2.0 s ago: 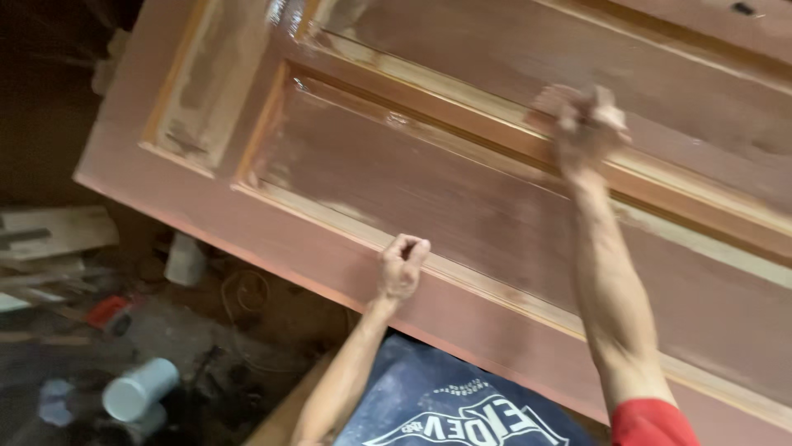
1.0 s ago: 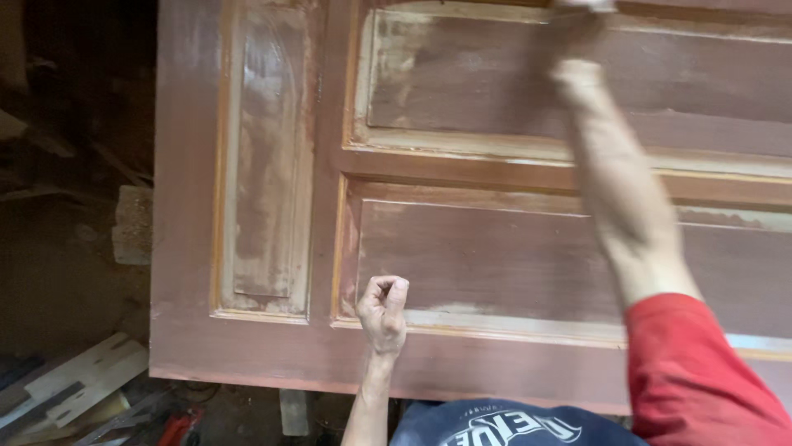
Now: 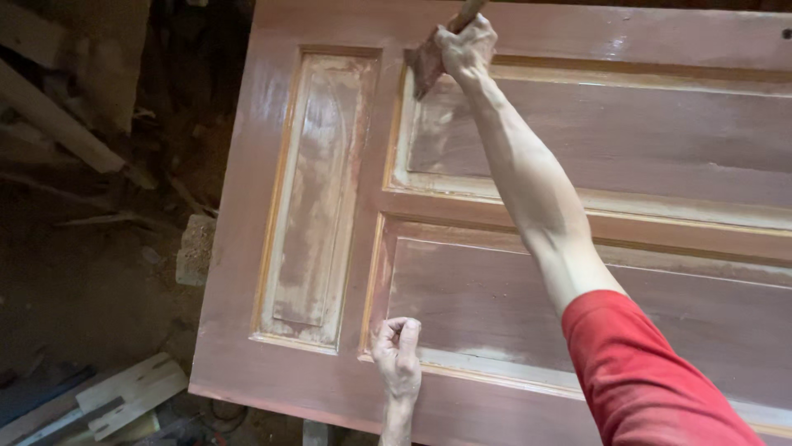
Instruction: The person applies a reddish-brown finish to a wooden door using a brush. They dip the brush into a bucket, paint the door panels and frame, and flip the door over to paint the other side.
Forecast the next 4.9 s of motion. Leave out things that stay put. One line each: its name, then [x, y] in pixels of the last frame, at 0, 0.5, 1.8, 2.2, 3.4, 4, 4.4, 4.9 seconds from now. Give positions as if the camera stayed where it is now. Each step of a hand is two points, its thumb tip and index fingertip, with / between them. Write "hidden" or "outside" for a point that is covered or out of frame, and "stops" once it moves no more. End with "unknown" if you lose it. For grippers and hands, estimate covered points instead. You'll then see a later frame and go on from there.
wide wooden-handled paintbrush: [439, 50] outside outside hidden outside [556, 305] [452, 415] [496, 423]
left hand: [411, 322]/[413, 322] [456, 317]/[457, 317] outside outside outside outside outside [360, 437]/[374, 434]
right hand: [445, 23]/[456, 24] outside outside unknown

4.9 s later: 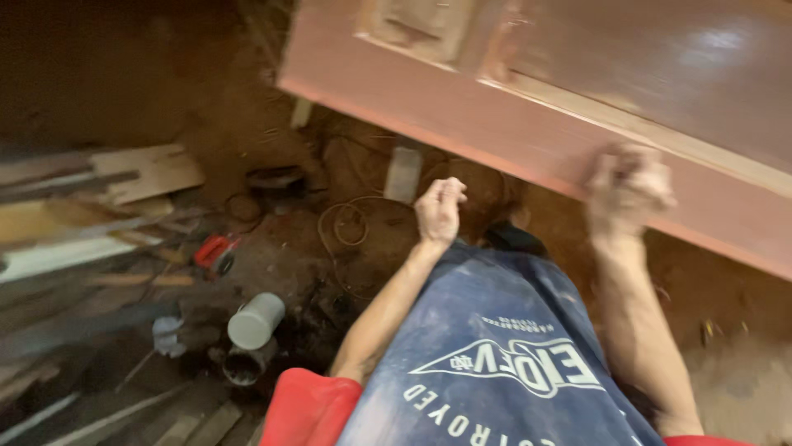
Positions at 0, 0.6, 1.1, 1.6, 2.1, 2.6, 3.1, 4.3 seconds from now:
wide wooden-handled paintbrush: [625, 167] [321, 67] outside outside outside outside [696, 340] [720, 327]
left hand: [452, 182]/[461, 188] [399, 213]/[408, 213] [508, 188]/[506, 196] [675, 265]/[663, 268] [777, 311]/[761, 312] outside/[790, 335] [676, 328]/[666, 328] [680, 368]/[671, 367]
right hand: [618, 156]/[616, 155] [321, 64]/[333, 63] outside outside outside [760, 421]/[744, 412] [638, 311]/[624, 314] [620, 334]/[614, 334]

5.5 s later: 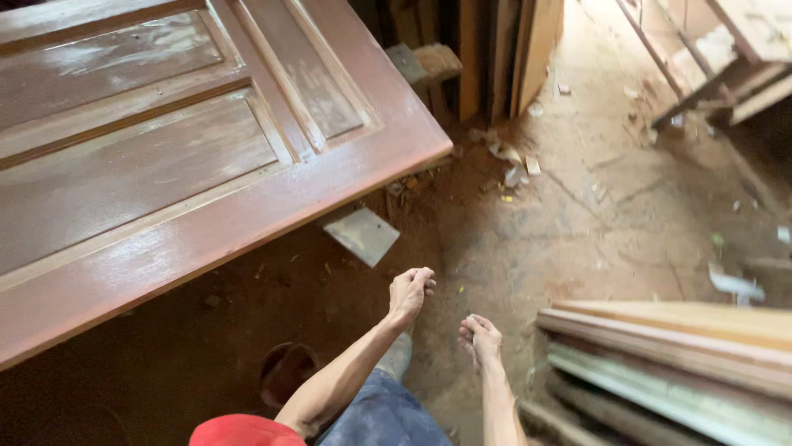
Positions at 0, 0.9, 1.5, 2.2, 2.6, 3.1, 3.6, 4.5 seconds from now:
reddish-brown paneled wooden door: [173, 142] [270, 86] [278, 92] [306, 165] [345, 160] [313, 117] [259, 144] [206, 137]
left hand: [427, 272]/[431, 279] [415, 168]/[419, 175] [414, 173]/[416, 174] [432, 227]/[427, 217] [464, 217]/[441, 213] [461, 220]/[437, 211] [478, 259]/[458, 249] [432, 236]/[420, 236]
right hand: [470, 318]/[469, 314] [423, 102]/[419, 117] [406, 106]/[410, 116] [412, 104]/[413, 116] [369, 57]/[373, 74] [366, 51]/[359, 70] [395, 79]/[391, 97] [351, 57]/[356, 79]

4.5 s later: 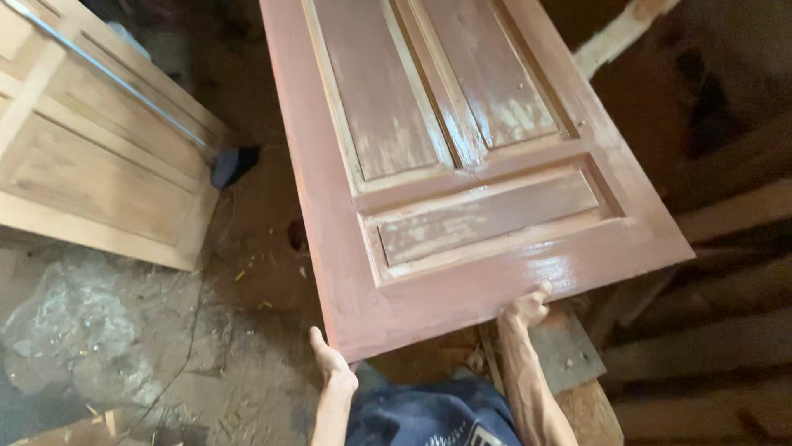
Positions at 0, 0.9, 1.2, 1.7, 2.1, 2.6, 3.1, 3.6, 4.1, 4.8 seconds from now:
reddish-brown paneled wooden door: [445, 136] [442, 190] [442, 190] [442, 190] [396, 179] [355, 111] [366, 101] [390, 102] [393, 69] [385, 95]
left hand: [312, 330]/[333, 327] [222, 297]/[260, 297] [173, 211]/[221, 219] [211, 84]/[254, 108] [257, 43]/[278, 73] [278, 15]/[291, 37] [258, 35]/[266, 51] [248, 37]/[255, 51] outside [245, 25]/[263, 46]
right hand: [551, 279]/[535, 288] [369, 252]/[375, 248] [254, 200]/[251, 202] [272, 145]/[278, 143] [295, 121]/[302, 126] [292, 111]/[301, 122] [269, 139]/[276, 148] [294, 160]/[309, 159] [284, 108]/[309, 131] [313, 166]/[332, 178]

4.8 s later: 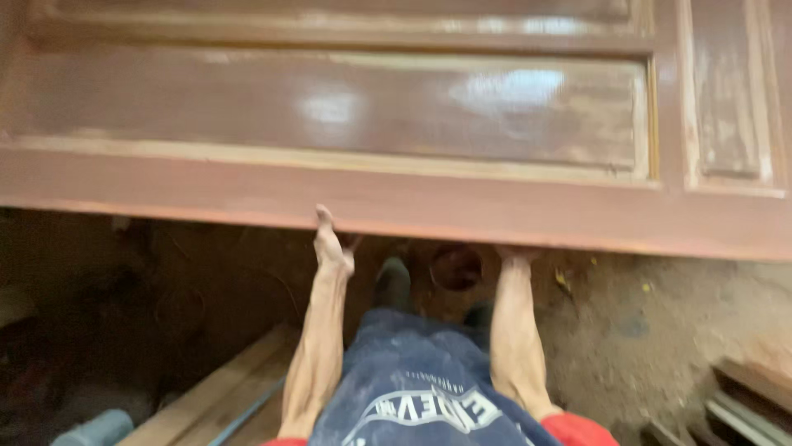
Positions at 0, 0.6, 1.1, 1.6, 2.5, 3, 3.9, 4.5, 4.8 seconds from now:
reddish-brown paneled wooden door: [396, 105] [425, 111] [387, 132] [457, 49] outside outside outside outside outside
left hand: [318, 208]/[333, 205] [332, 232]/[344, 234] [362, 288]/[374, 286] [325, 237]/[309, 214] unknown
right hand: [521, 198]/[523, 188] [541, 225]/[533, 214] [611, 277]/[581, 254] outside outside outside outside unknown

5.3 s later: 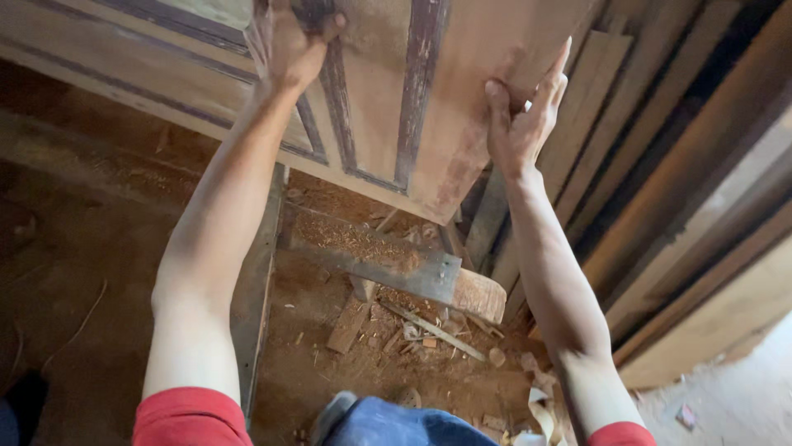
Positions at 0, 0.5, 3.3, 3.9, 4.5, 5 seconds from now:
reddish-brown paneled wooden door: [340, 74] [361, 52] [357, 45] [409, 15] outside outside
left hand: [340, 19]/outside [343, 12]/outside [411, 199]/[423, 193] [414, 188]/[422, 182] [411, 175]/[421, 169] [394, 208]/[402, 210]
right hand: [493, 81]/[571, 46] outside unknown

